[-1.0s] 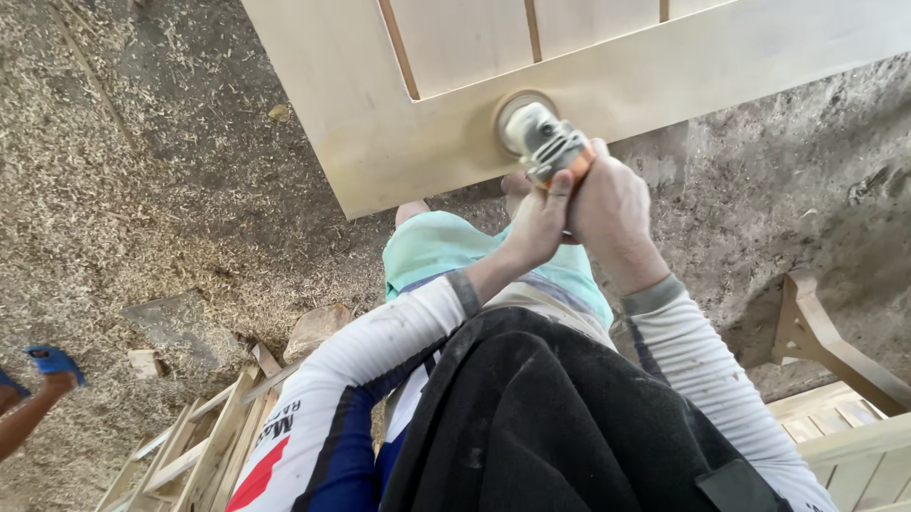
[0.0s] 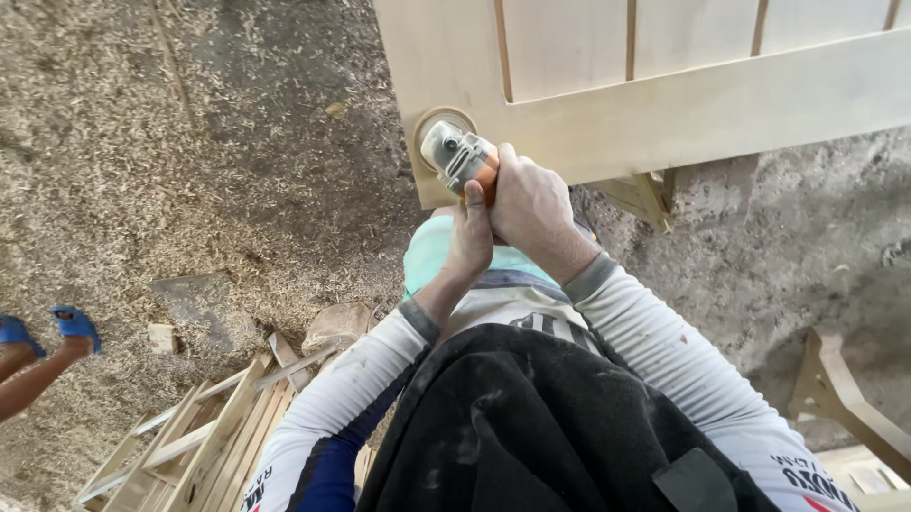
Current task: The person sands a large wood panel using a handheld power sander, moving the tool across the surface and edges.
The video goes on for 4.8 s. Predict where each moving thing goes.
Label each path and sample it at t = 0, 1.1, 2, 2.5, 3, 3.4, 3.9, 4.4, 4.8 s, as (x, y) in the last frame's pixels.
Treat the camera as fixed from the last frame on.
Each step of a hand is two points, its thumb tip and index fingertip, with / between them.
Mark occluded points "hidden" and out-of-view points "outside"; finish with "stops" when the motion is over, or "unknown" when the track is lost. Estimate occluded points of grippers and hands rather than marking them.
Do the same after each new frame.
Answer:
orange and silver disc sander: (471, 165) (753, 135) (521, 188) (598, 200) (769, 182) (822, 136) (649, 150) (740, 128) (909, 124)
left hand: (471, 185)/(492, 168) (780, 145)/(743, 177) (554, 224)/(533, 216) (626, 239)/(592, 246) (567, 166)/(531, 110) (551, 153)/(487, 108) (548, 149)/(488, 108) (569, 142)/(482, 118) (643, 174)/(633, 122)
right hand: (485, 184)/(506, 171) (745, 155)/(772, 151) (530, 208)/(552, 187) (605, 223)/(627, 206) (754, 209)/(778, 192) (788, 161)/(821, 143) (659, 174)/(678, 151) (739, 165)/(760, 139) (874, 157)/(906, 146)

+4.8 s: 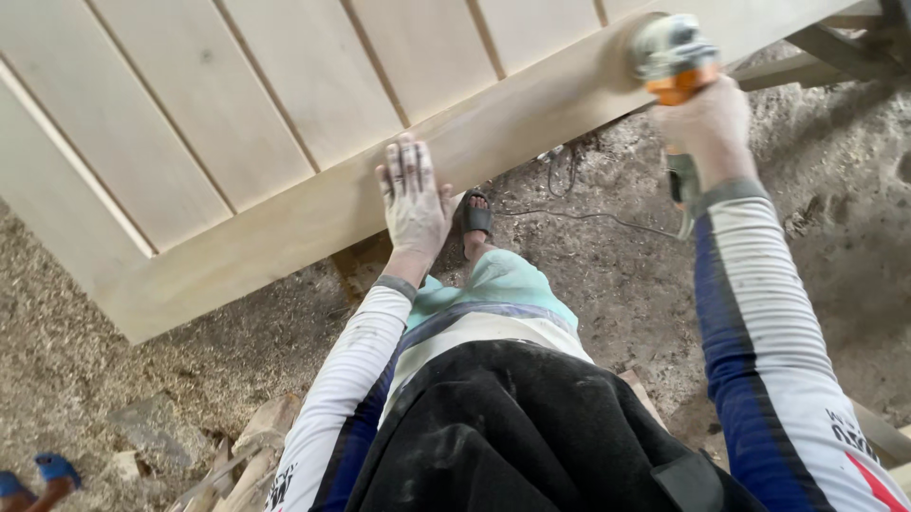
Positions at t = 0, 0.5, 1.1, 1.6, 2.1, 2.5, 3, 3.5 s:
orange and silver disc sander: (680, 78) (551, 126) (340, 229) (491, 156) (662, 104) (521, 173) (377, 272) (613, 289)
left hand: (448, 184)/(413, 140) (386, 200)/(333, 166) (208, 242)/(173, 226) (290, 201)/(223, 206) (418, 206)/(376, 167) (310, 241)/(257, 222) (308, 321)/(299, 316) (541, 358)/(543, 355)
right hand: (658, 118)/(691, 99) (540, 164)/(566, 134) (364, 242)/(366, 224) (497, 186)/(513, 162) (634, 143)/(666, 129) (510, 208)/(537, 185) (377, 296)/(385, 265) (569, 305)/(586, 277)

